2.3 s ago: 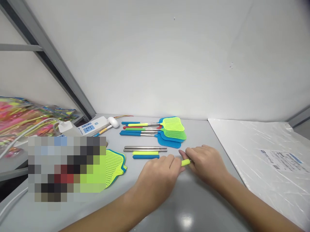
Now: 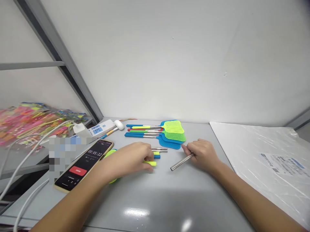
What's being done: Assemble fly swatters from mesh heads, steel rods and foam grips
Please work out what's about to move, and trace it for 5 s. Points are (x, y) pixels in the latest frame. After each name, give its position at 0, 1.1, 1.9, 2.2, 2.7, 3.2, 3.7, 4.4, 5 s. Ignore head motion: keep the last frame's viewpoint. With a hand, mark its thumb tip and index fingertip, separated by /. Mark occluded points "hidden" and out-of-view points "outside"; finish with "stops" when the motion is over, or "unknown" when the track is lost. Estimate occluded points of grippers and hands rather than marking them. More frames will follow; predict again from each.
steel rod: (186, 159) (180, 157) (176, 154) (169, 145) (170, 146) (163, 144) (147, 142) (157, 148) (156, 149)
left hand: (153, 170)/(150, 167) (155, 162)/(153, 158) (172, 159)/(168, 157) (160, 145)/(157, 148) (158, 144)/(157, 147) (153, 141)/(151, 143) (139, 138)/(139, 143) (156, 148)/(156, 150) (155, 149)/(155, 151)
right hand: (186, 147)/(193, 156) (179, 158)/(183, 154) (177, 155)/(186, 155) (184, 147)/(187, 148) (187, 148)/(184, 149) (182, 149)/(178, 149) (181, 152)/(178, 154) stops

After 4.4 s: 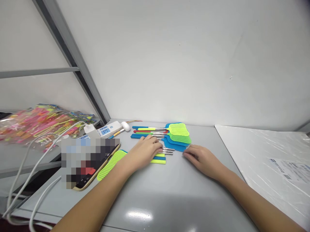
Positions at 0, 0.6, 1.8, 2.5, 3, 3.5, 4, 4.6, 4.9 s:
lime foam grip: (155, 162) (155, 162) (156, 164) (160, 163) (162, 168) stops
lime foam grip: (147, 129) (147, 129) (147, 129) (147, 129) (147, 129) (147, 129) (147, 129) (175, 142) (187, 145)
steel rod: (160, 129) (160, 129) (160, 129) (160, 129) (160, 129) (160, 129) (158, 131) (194, 144) (204, 149)
lime mesh swatter head: (178, 129) (178, 129) (178, 129) (178, 129) (178, 129) (178, 129) (182, 127) (233, 147) (238, 158)
left hand: (162, 149)/(162, 151) (161, 150)/(160, 152) (159, 175)/(158, 154) (161, 169)/(159, 162) (163, 171)/(164, 155) (174, 177)/(171, 158) (177, 174)/(166, 160) (166, 150)/(164, 132) (171, 168)/(168, 143)
right hand: (187, 154)/(184, 158) (187, 154)/(184, 157) (187, 154)/(185, 158) (186, 155)/(184, 158) (186, 154)/(184, 158) (171, 138)/(172, 142) (160, 129)/(160, 131) (196, 147)/(194, 144) (207, 153)/(204, 150)

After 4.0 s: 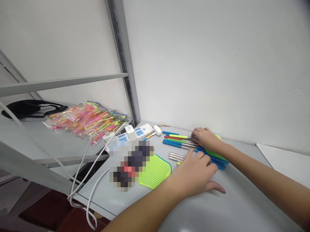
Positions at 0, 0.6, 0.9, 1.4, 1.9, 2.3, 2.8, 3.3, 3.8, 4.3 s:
lime foam grip: (178, 137) (222, 157) (234, 162) (231, 161) (230, 161) (230, 162) (228, 163) (229, 162) (235, 176) outside
steel rod: (191, 139) (246, 163) (258, 172) (254, 171) (252, 171) (253, 172) (252, 173) (252, 173) (257, 183) hidden
lime mesh swatter head: (216, 139) (300, 177) (304, 192) (302, 192) (300, 191) (301, 193) (300, 193) (301, 194) (306, 195) outside
left hand: (231, 197)/(210, 175) (220, 166)/(212, 144) (222, 187)/(209, 156) (219, 189)/(206, 161) (226, 193)/(213, 163) (238, 199)/(225, 167) (224, 185)/(221, 167) (228, 186)/(222, 167) (242, 181)/(232, 170) outside
right hand: (194, 137)/(193, 139) (251, 168)/(245, 163) (262, 178)/(257, 172) (259, 178)/(253, 173) (258, 178)/(252, 173) (260, 179)/(253, 173) (259, 181)/(252, 174) (259, 181)/(253, 175) (261, 187)/(253, 184) outside

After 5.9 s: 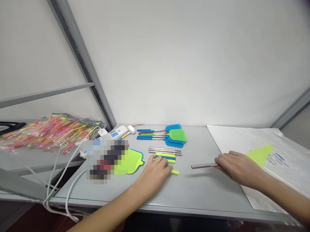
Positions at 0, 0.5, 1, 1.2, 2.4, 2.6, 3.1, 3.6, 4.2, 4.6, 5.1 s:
lime foam grip: (173, 172) (169, 165) (169, 164) (168, 165) (165, 165) stops
steel rod: (212, 165) (207, 166) (205, 170) (204, 172) (195, 176) (194, 176) (187, 180) (179, 189) (138, 197) (142, 207) (179, 215)
lime mesh swatter head: (259, 157) (252, 157) (253, 159) (253, 159) (239, 159) (236, 160) (235, 163) (215, 170) (194, 182) (221, 167) (206, 152)
left hand: (169, 170)/(170, 171) (165, 164)/(167, 166) (167, 164)/(165, 164) (165, 165)/(164, 164) (163, 165)/(167, 158) (163, 167)/(167, 159) (181, 184)/(181, 180) (178, 193)/(172, 197) (177, 193)/(176, 197) (179, 191)/(183, 194) (196, 175)/(200, 189)

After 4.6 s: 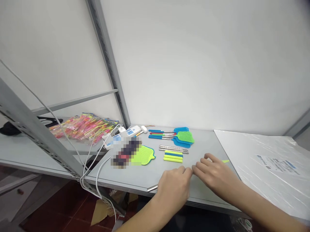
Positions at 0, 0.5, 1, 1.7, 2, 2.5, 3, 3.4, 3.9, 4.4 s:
steel rod: (155, 187) (186, 194) (185, 162) (150, 161) (129, 156) (114, 159) (119, 171) (154, 143) (169, 141) (179, 140)
lime mesh swatter head: (223, 162) (210, 149) (203, 130) (181, 148) (149, 157) (142, 156) (144, 156) (141, 152) stops
left hand: (186, 178)/(189, 181) (200, 165)/(203, 177) (199, 148)/(199, 155) (166, 142)/(167, 146) (137, 154)/(138, 151) (121, 155)/(123, 151) (124, 147)/(126, 154) (166, 129)/(165, 136) (183, 141)/(184, 142) (177, 139)/(175, 143)
right hand: (201, 169)/(199, 176) (207, 166)/(202, 166) (206, 135)/(207, 134) (185, 138)/(189, 140) (152, 145)/(158, 148) (149, 155)/(153, 158) (149, 159)/(151, 161) (173, 145)/(168, 138) (192, 147)/(185, 145) (192, 143)/(190, 145)

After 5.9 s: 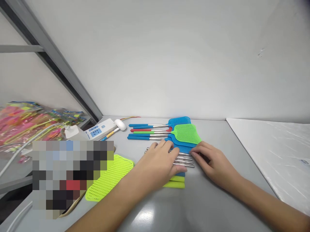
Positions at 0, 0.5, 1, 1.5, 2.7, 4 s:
steel rod: (180, 153) (152, 152) stops
green fly swatter: (170, 132) (170, 132) (165, 132) (179, 121) (224, 157) (225, 151)
left hand: (186, 170)/(178, 158) (189, 171)/(175, 158) (180, 157)/(167, 150) (187, 162)/(172, 153) (195, 169)/(187, 168) (193, 160)/(189, 155)
right hand: (194, 154)/(191, 157) (189, 154)/(185, 153) (165, 132)/(166, 133) (176, 123)/(180, 123) (206, 162)/(210, 162) (209, 153)/(214, 151)

